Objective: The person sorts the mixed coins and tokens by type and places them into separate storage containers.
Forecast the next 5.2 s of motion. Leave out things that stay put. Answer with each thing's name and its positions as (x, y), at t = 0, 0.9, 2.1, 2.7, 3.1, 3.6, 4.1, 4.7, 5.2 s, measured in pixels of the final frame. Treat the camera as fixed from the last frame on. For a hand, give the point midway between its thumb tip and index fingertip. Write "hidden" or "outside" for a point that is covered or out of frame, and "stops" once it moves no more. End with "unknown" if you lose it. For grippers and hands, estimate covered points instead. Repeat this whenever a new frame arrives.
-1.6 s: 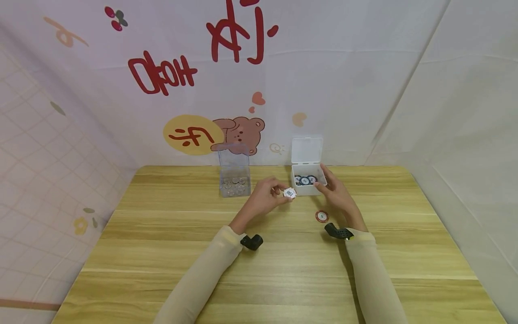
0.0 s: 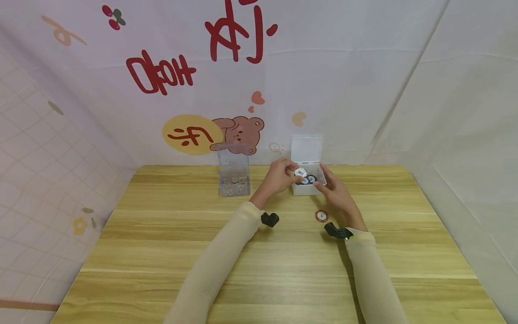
left hand: (302, 174) (299, 172) (302, 200) (315, 212) (322, 216) (325, 219) (325, 218) (324, 220) (321, 218)

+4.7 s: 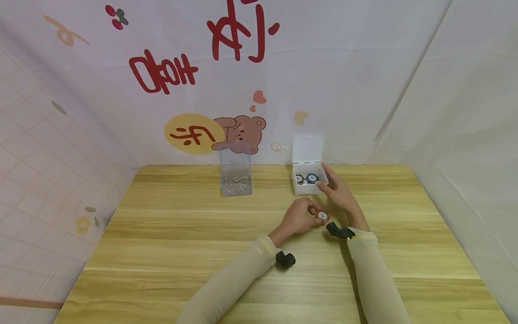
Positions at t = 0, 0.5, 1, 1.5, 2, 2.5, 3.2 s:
red-rimmed poker chip: (323, 215) (318, 213) (311, 208) (306, 195) (305, 183) (305, 172) (307, 179)
left hand: (326, 219) (322, 217) (313, 210) (308, 197) (307, 184) (308, 174) (305, 165)

